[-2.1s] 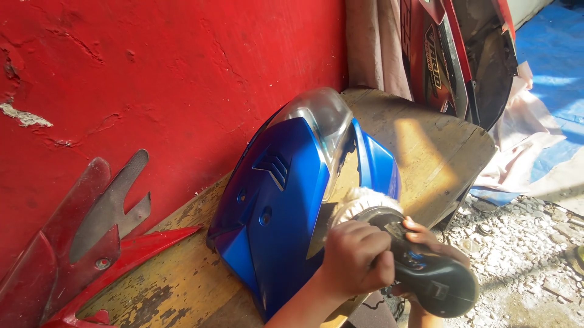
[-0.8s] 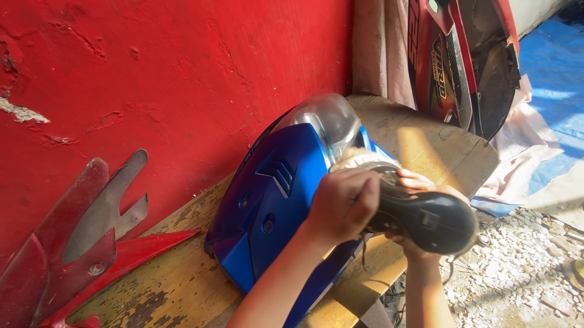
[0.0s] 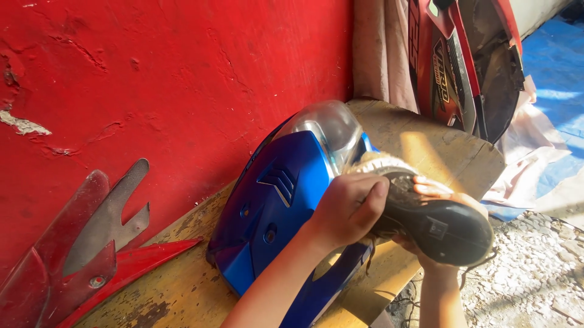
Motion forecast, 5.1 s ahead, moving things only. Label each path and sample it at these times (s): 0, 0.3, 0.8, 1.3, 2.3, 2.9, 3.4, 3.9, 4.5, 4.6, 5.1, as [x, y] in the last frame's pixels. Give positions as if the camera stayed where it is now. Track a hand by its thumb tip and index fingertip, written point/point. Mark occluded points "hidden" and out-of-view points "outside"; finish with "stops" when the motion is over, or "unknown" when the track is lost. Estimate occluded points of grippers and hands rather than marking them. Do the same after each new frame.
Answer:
black electric polisher with wool pad: [418, 214] [398, 194] [407, 178] [410, 161] [418, 130] [428, 130] [435, 132] [436, 138] [451, 162] [454, 156] [464, 168]
left hand: [380, 182]/[371, 199] [358, 160]/[357, 181] [365, 142]/[365, 164] [372, 120]/[368, 147] [389, 87]/[378, 116] [408, 88]/[386, 119] [426, 88]/[404, 111] [423, 98]/[402, 122] [443, 123]/[419, 141] [447, 117]/[428, 135] [478, 132]/[479, 144]
right hand: [392, 235]/[434, 191] [383, 219]/[432, 170] [384, 200]/[430, 152] [388, 187]/[418, 142] [393, 154]/[414, 109] [405, 153]/[424, 112] [413, 154]/[431, 119] [419, 161]/[438, 129] [428, 178]/[449, 139] [433, 170]/[452, 132] [448, 183]/[465, 150]

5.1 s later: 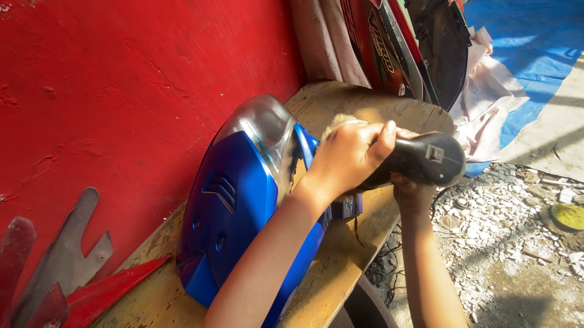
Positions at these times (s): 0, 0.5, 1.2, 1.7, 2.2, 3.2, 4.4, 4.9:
black electric polisher with wool pad: [401, 159] [414, 176] [420, 193] [424, 196] [432, 199] [412, 180] [341, 126] [292, 112]
left hand: [393, 127]/[406, 134] [426, 145]/[410, 155] [442, 164]/[422, 173] [454, 168]/[425, 177] [466, 176]/[435, 184] [423, 151]/[410, 163] [304, 92]/[313, 119] [230, 85]/[255, 110]
right hand: [393, 174]/[408, 136] [410, 186]/[430, 160] [413, 205]/[437, 184] [424, 205]/[442, 185] [433, 208]/[450, 186] [416, 190]/[443, 162] [347, 136]/[369, 104] [295, 127]/[309, 95]

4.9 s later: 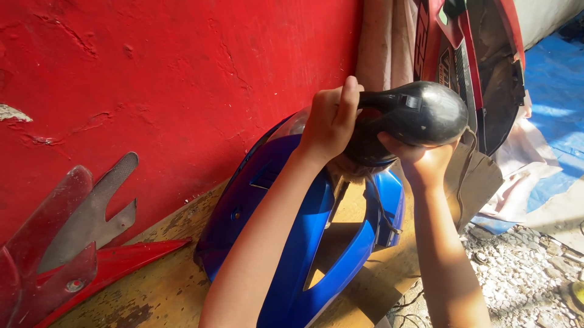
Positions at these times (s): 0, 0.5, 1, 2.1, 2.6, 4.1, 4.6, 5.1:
black electric polisher with wool pad: [397, 123] [359, 132] [371, 178] [373, 248] [355, 281] outside outside outside
left hand: [354, 80]/[356, 112] [298, 95]/[326, 119] [316, 138]/[344, 149] [322, 213]/[339, 222] [300, 249]/[313, 257] [227, 327]/[259, 316] outside/[254, 327] outside
right hand: [388, 139]/[413, 110] [346, 152]/[374, 108] [359, 196]/[392, 148] [355, 259]/[405, 223] [337, 288]/[392, 258] outside/[326, 300] outside/[322, 315] outside/[305, 327]

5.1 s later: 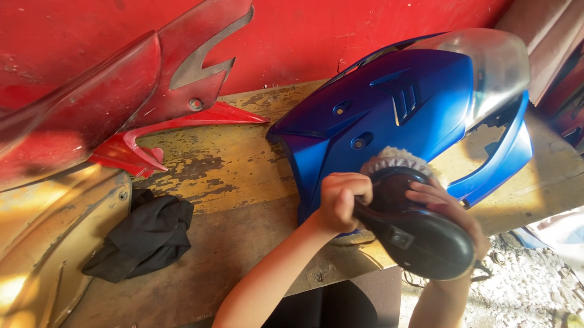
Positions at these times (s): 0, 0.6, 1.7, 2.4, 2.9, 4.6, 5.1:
black electric polisher with wool pad: [409, 216] [389, 220] [343, 210] [335, 220] [329, 218] hidden [451, 257]
left hand: [351, 188]/[357, 202] [330, 198]/[338, 210] [276, 195]/[299, 207] [271, 205]/[295, 216] [263, 199]/[286, 214] [325, 194]/[324, 188] [420, 208]/[435, 198]
right hand: [421, 223]/[435, 204] [398, 226]/[411, 210] [343, 211]/[353, 195] [326, 229]/[337, 202] [317, 229]/[327, 200] unknown

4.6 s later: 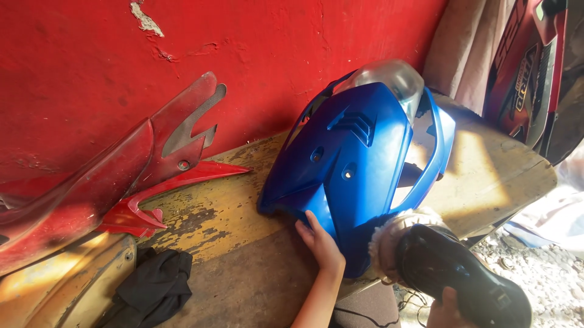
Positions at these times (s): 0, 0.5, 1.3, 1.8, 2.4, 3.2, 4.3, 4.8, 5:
black electric polisher with wool pad: hidden [398, 241] [372, 241] [365, 240] [361, 225] [322, 192] [297, 167] [284, 159] [262, 163]
blue scooter front fairing with headlight: [360, 155] [349, 149] stops
left hand: [303, 215]/[304, 210] [353, 201]/[372, 194] [340, 217]/[342, 212] [336, 213]/[337, 211] [333, 202]/[328, 203] [283, 160]/[292, 182] [243, 149]/[269, 170] [237, 150]/[261, 152] [223, 153]/[246, 157]

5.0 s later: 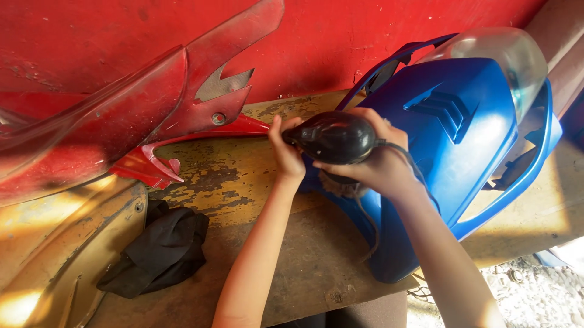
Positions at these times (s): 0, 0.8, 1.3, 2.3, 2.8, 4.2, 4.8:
black electric polisher with wool pad: [335, 146] [447, 194] [519, 213] [556, 178] [535, 157] [445, 125] [406, 116]
left hand: [276, 118]/[304, 129] [383, 145]/[384, 175] [459, 156]/[450, 177] [520, 114]/[501, 146] [496, 93]/[492, 125] [383, 72]/[391, 110] [340, 75]/[360, 109]
right hand: [323, 167]/[346, 117] [430, 207]/[478, 175] [480, 221]/[559, 196] [500, 188]/outside [496, 171]/outside [416, 144]/[477, 98] [383, 135]/[425, 81]

